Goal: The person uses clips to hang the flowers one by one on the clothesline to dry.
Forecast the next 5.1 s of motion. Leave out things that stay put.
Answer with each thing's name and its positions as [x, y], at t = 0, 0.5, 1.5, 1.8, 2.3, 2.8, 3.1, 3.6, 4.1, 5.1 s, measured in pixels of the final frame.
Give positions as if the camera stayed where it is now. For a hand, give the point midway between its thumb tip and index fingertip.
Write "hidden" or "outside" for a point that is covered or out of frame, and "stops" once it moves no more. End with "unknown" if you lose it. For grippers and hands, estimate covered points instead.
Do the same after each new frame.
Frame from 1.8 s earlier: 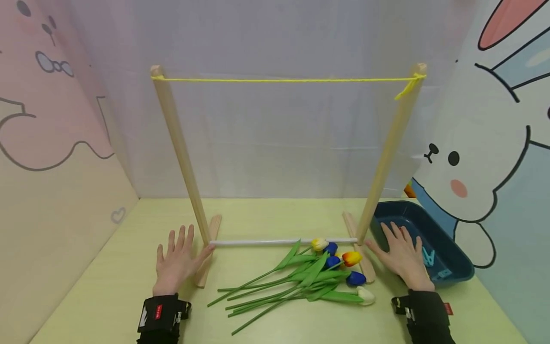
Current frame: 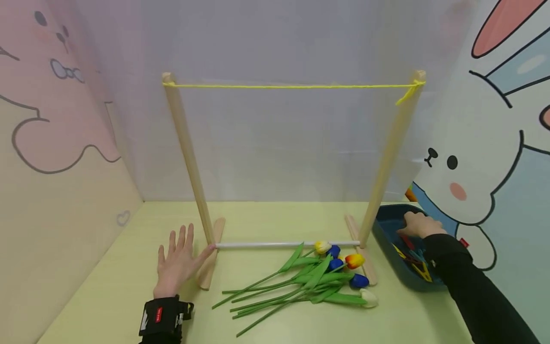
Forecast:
red clothespin: [407, 242] [409, 243] [404, 212] [406, 213] [394, 213] [382, 215] [381, 214] [392, 218] stops
yellow and white tulip: [279, 271] [279, 271] [279, 271] [279, 271] [279, 271] [279, 271] [279, 271] [280, 271] [279, 270] [278, 257]
right hand: [402, 230] [406, 231] [403, 205] [405, 205] [391, 206] [383, 214] [378, 210] [384, 202] stops

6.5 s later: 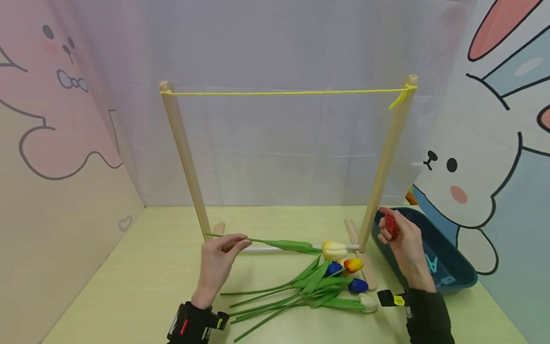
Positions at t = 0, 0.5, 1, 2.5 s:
red clothespin: [391, 226] [390, 225] [383, 225] [300, 155]
yellow and white tulip: [270, 243] [260, 247] [253, 248] [217, 180]
left hand: [247, 242] [239, 234] [231, 231] [212, 155]
right hand: [385, 209] [384, 211] [378, 215] [301, 154]

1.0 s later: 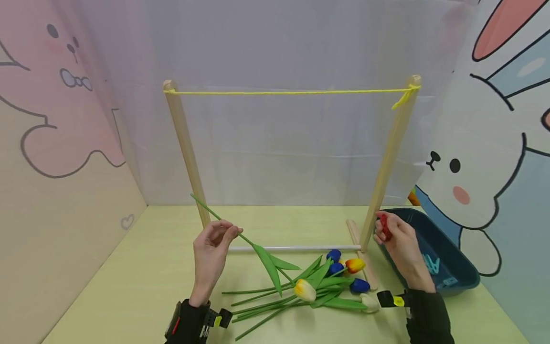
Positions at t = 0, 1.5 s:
red clothespin: [385, 226] [302, 155]
yellow and white tulip: [255, 247] [220, 179]
left hand: [234, 230] [215, 154]
right hand: [380, 215] [304, 154]

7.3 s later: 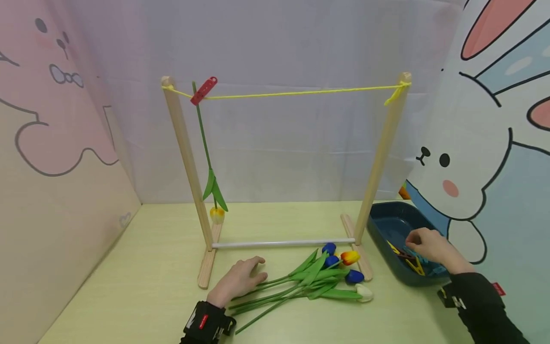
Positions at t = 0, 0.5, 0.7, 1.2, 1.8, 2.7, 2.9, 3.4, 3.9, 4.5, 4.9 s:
yellow clothespin: [416, 267] hidden hidden hidden [396, 221] [378, 215] stops
blue tulip: [287, 277] [287, 277] [287, 277] [287, 277] [287, 277] [287, 277] [287, 277] [289, 277] [289, 277] [290, 271] [292, 265]
left hand: [266, 269] [266, 270] [266, 270] [266, 270] [265, 269] [266, 270] [268, 274] [266, 288] [264, 288] [264, 278] [266, 273]
right hand: [405, 246] [409, 264] [409, 264] [412, 248] [386, 206] [375, 205] [377, 205] [372, 204] stops

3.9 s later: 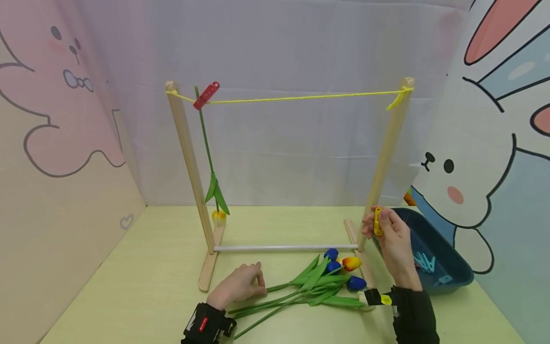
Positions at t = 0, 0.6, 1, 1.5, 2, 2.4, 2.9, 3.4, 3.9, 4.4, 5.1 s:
blue tulip: [290, 283] [291, 276] [293, 271] [292, 260] [282, 240] [278, 235] [276, 235] [268, 221] [273, 231] [271, 237] [254, 241]
left hand: [264, 293] [265, 283] [266, 278] [265, 267] [258, 252] [253, 246] [252, 243] [249, 239] [245, 235] [243, 232] [229, 223]

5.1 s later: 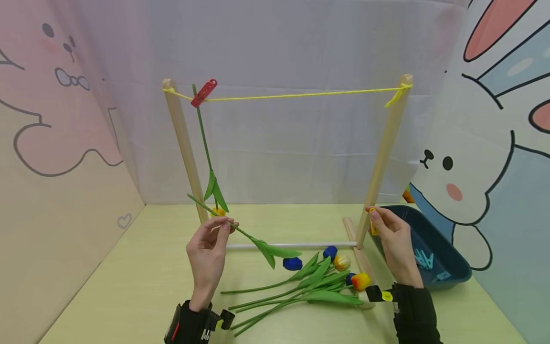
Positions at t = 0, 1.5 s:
yellow clothespin: [373, 222] [318, 169]
blue tulip: [253, 240] [239, 212]
left hand: [228, 222] [233, 191]
right hand: [367, 211] [319, 168]

